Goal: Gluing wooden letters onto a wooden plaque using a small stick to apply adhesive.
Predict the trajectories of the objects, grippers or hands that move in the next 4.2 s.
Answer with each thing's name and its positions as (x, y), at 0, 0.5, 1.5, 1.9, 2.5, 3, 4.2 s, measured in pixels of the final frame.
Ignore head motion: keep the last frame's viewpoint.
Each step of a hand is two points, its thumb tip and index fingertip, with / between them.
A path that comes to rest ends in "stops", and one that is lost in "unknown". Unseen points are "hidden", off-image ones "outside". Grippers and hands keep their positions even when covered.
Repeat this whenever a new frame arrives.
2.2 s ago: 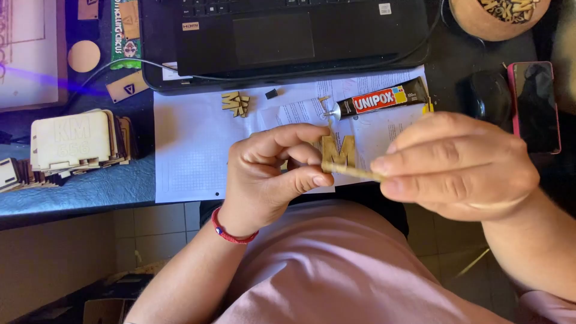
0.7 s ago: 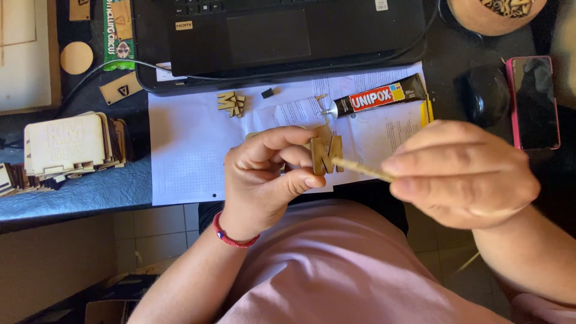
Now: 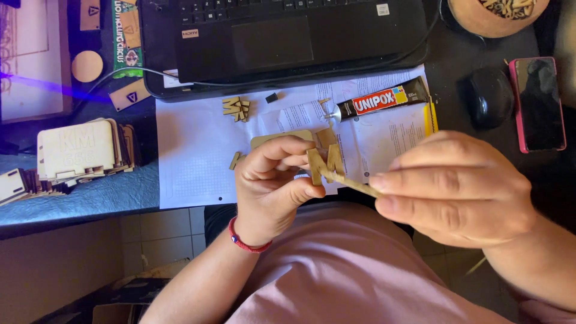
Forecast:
wooden letter M: (326, 165) (322, 166) (325, 180) (328, 184) (331, 196) (340, 200) (298, 177)
thin wooden glue stick: (369, 190) (383, 186) (392, 188) (403, 188) (413, 192) (452, 174) (465, 137)
left hand: (322, 192)/(305, 149) (317, 193)/(302, 148) (312, 204)/(312, 158) (314, 207)/(315, 162) (314, 219)/(321, 170) (322, 223)/(327, 175) (296, 204)/(287, 176)
right hand: (381, 205)/(382, 200) (400, 201)/(400, 198) (400, 201)/(401, 198) (414, 201)/(421, 203) (439, 207)/(432, 199) (426, 183)/(417, 175) (460, 141)/(453, 129)

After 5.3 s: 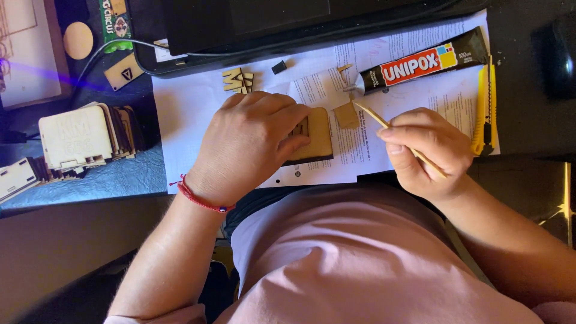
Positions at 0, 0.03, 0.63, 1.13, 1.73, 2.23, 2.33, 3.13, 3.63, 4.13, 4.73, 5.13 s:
wooden letter M: (301, 129) (300, 128) (300, 126) (290, 115) (289, 107) (286, 104) (281, 95) (285, 103) stops
thin wooden glue stick: (400, 139) (400, 138) (397, 139) (356, 135) (337, 130) (338, 126) (344, 119) (338, 122) stops
left hand: (304, 141)/(303, 114) (304, 140)/(304, 113) (307, 141)/(305, 111) (278, 132)/(271, 107) (270, 155)/(284, 118) (269, 150)/(282, 115) (268, 151)/(281, 116) (266, 145)/(280, 122) (266, 144)/(280, 121) (267, 139)/(280, 121) stops
right hand: (392, 141)/(386, 136) (391, 140)/(385, 135) (390, 142)/(384, 134) (340, 157)/(330, 158) (320, 145)/(316, 144) (321, 147)/(316, 143) (324, 137)/(321, 138) (327, 135)/(315, 137) (327, 134)/(318, 140) (326, 136)/(319, 139) (328, 136)/(321, 139) (327, 131)/(320, 142)

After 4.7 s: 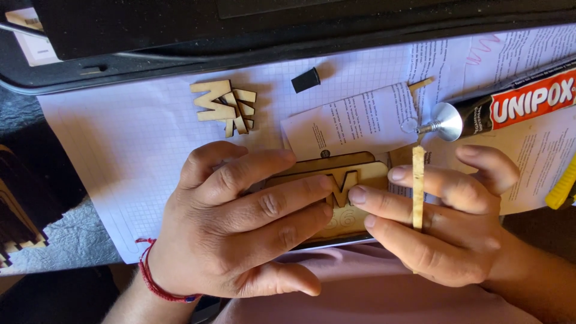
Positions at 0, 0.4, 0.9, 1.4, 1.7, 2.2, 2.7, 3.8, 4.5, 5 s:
wooden letter M: (343, 188) (342, 187) (352, 212) (348, 202) (349, 207) (345, 191) (343, 187) (344, 196) (343, 192) (343, 192)
thin wooden glue stick: (418, 207) (417, 207) (438, 238) (415, 227) (417, 226) (421, 222) (422, 221) (426, 227) stops
left hand: (321, 287)/(326, 213) (323, 281)/(327, 210) (308, 221)/(316, 177) (344, 189)/(341, 183) (343, 194)/(338, 195) (351, 199)/(339, 185) (352, 193)/(336, 175) (339, 187)/(341, 177) (321, 199)/(343, 172) (335, 213)/(343, 168)
right hand: (398, 232)/(379, 224) (399, 224)/(375, 223) (364, 265)/(389, 260) (363, 247)/(378, 244) (363, 242)/(379, 243) (363, 238)/(382, 241) (363, 237)/(383, 240) (366, 243)/(383, 242) stops

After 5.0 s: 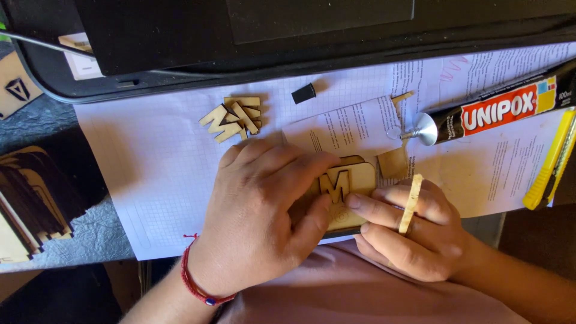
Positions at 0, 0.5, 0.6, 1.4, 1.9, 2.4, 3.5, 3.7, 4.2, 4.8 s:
thin wooden glue stick: (408, 216) (409, 219) (409, 218) (484, 229) (505, 241) (469, 236) (427, 209) (434, 207) (524, 251) (574, 221)
wooden letter K: hidden hidden hidden hidden (249, 239) (221, 209) (213, 220) stops
left hand: (327, 202)/(334, 163) (324, 191)/(335, 162) (323, 193)/(334, 161) (331, 209)/(345, 179) (237, 249)/(231, 241) (215, 221)/(225, 188) (216, 223)/(208, 208) (218, 225)/(209, 211) stops
right hand: (358, 235)/(369, 228) (358, 234)/(369, 229) (359, 236)/(370, 230) (438, 257)/(427, 243) (479, 277)/(471, 227) (452, 273)/(442, 235) (431, 253)/(404, 203) (432, 246)/(409, 204) outside/(477, 242) (573, 249)/outside

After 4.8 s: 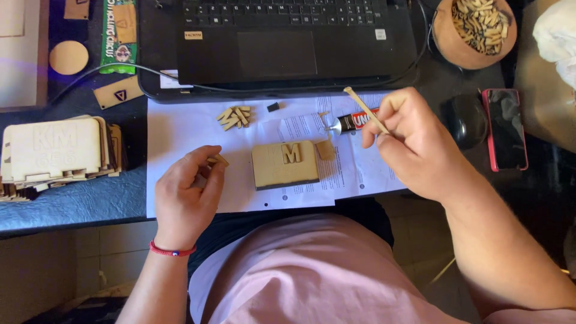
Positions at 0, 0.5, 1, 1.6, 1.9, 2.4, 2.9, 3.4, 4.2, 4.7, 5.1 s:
thin wooden glue stick: (373, 117) (377, 114) (378, 115) (395, 107) (394, 108) (410, 98) (435, 72) (371, 128) (332, 186) (334, 192) (335, 186)
wooden letter K: (218, 160) (219, 160) (218, 160) (222, 165) (238, 171) (221, 169) (234, 169) (268, 185) (292, 200) (294, 196) (296, 197)
left hand: (218, 166)/(217, 150) (219, 166)/(218, 150) (218, 165)/(217, 149) (221, 178)/(218, 154) (235, 182)/(231, 157) (212, 177)/(215, 156) (241, 188)/(230, 154) (270, 206)/(265, 164) (289, 220)/(293, 174) (295, 221)/(289, 179) (293, 224)/(293, 179)
right hand: (383, 136)/(383, 124) (392, 127)/(388, 127) (400, 119)/(375, 134) (393, 120)/(396, 110) (400, 116)/(380, 128) (419, 97)/(404, 113) (416, 95)/(430, 95) (406, 141)/(373, 127) (340, 184)/(326, 173) (344, 190)/(330, 177) (347, 183)/(333, 170)

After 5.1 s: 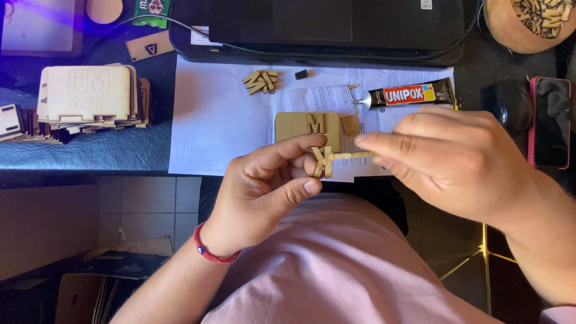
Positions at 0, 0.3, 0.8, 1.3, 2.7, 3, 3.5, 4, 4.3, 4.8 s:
thin wooden glue stick: (364, 154) (369, 147) (368, 148) (361, 172) (358, 167) (352, 169) (356, 174) (357, 185) (359, 183) (373, 176)
wooden letter K: (322, 161) (324, 163) (323, 163) (322, 160) (326, 166) (323, 163) (323, 166) (321, 169) (325, 168) (336, 181)
left hand: (317, 187)/(322, 142) (317, 186)/(322, 142) (316, 186)/(322, 142) (317, 186)/(321, 139) (329, 193)/(316, 149) (329, 195)/(310, 150) (330, 199)/(308, 155) (324, 200)/(305, 157) (326, 201)/(310, 152) (322, 203)/(336, 157)
right hand: (377, 153)/(364, 136) (381, 147)/(369, 132) (380, 149)/(364, 135) (373, 169)/(360, 154) (368, 174)/(360, 161) (365, 181)/(357, 164) (362, 181)/(356, 161) (370, 185)/(361, 167) (371, 182)/(360, 164) (383, 164)/(375, 156)

